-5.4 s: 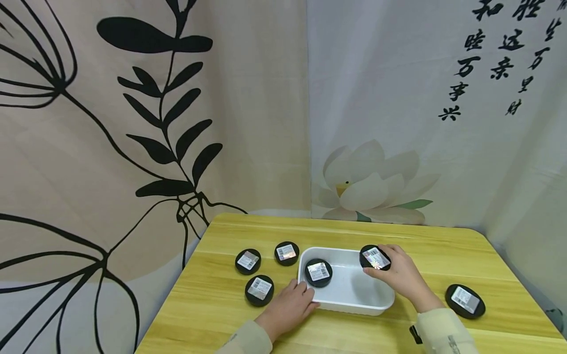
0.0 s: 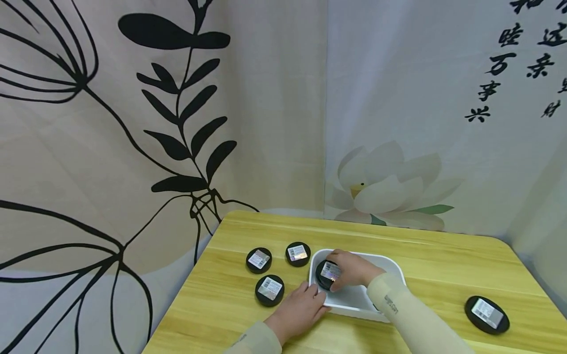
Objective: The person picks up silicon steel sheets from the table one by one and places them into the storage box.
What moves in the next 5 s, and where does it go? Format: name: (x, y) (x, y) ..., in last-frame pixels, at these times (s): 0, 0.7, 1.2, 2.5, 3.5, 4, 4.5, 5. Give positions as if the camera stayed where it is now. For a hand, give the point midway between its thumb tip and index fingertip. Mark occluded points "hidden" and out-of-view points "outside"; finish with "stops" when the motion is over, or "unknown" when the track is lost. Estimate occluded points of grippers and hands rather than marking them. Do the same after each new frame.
right hand: (322, 275) (319, 273) (320, 271) (341, 267) (357, 279) (360, 283) (365, 285) (373, 287)

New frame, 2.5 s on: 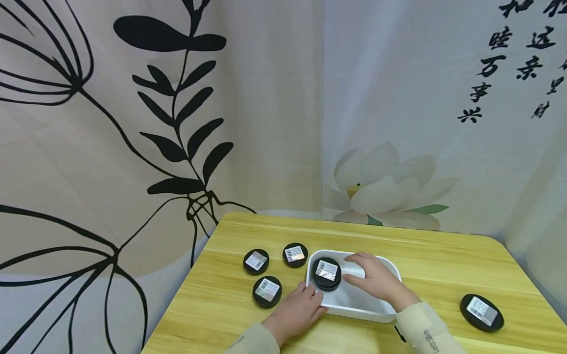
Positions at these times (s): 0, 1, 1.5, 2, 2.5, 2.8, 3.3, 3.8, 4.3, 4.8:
right hand: (338, 267) (353, 279) (357, 283) (361, 284) (370, 287) (374, 287) (385, 289) (396, 291) (408, 293) (419, 296)

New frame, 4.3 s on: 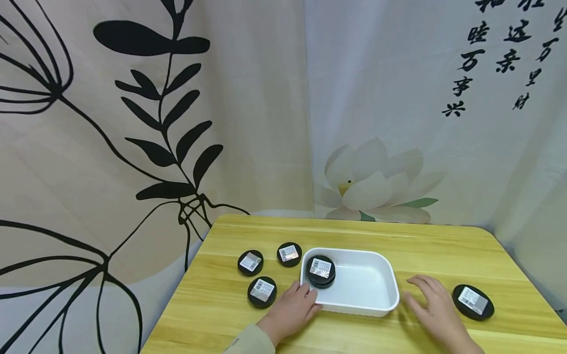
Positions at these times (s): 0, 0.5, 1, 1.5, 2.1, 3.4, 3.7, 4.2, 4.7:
right hand: (400, 287) (410, 289) (421, 289) (430, 289) (442, 290) (447, 289) (449, 290) (452, 293) (451, 295)

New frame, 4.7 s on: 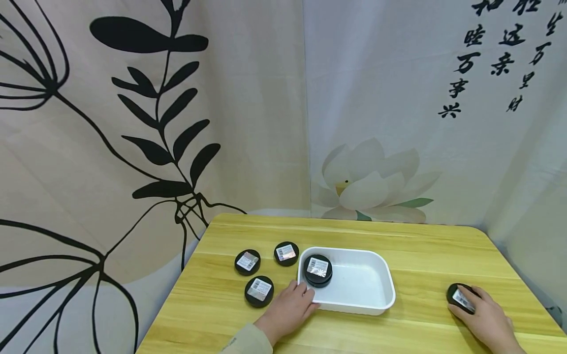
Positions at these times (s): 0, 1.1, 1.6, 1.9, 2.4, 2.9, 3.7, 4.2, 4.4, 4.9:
black round disc with white label: (465, 299) (461, 299) (457, 296) (452, 291) (446, 285) (439, 281) (432, 278) (427, 276) (424, 275) (415, 272)
right hand: (446, 293) (446, 291) (442, 289) (438, 285) (432, 280) (426, 277) (422, 274) (417, 274) (414, 274) (406, 271)

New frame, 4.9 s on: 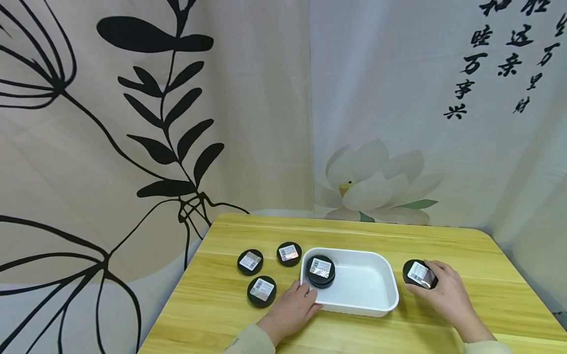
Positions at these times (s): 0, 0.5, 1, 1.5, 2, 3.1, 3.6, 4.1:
black round disc with white label: (420, 274) (414, 271) (408, 271) (399, 270) (389, 270) (370, 268) (363, 268) (354, 265)
right hand: (410, 273) (403, 270) (397, 269) (387, 269) (378, 270) (359, 268) (353, 267) (344, 265)

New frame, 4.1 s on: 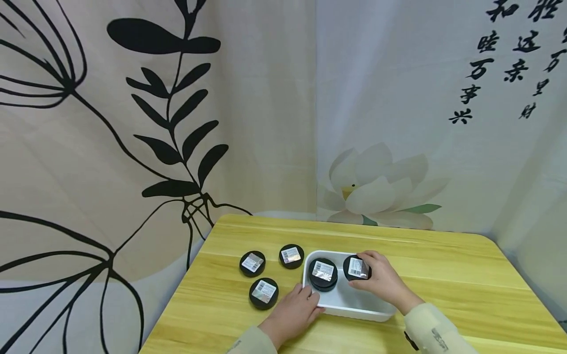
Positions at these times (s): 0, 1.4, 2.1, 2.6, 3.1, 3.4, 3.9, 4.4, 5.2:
black round disc with white label: (357, 268) (340, 267) (328, 268) (325, 268) stops
right hand: (347, 268) (330, 266) (319, 268) (315, 268) (314, 270) (313, 269) (313, 268) (323, 267) (336, 268)

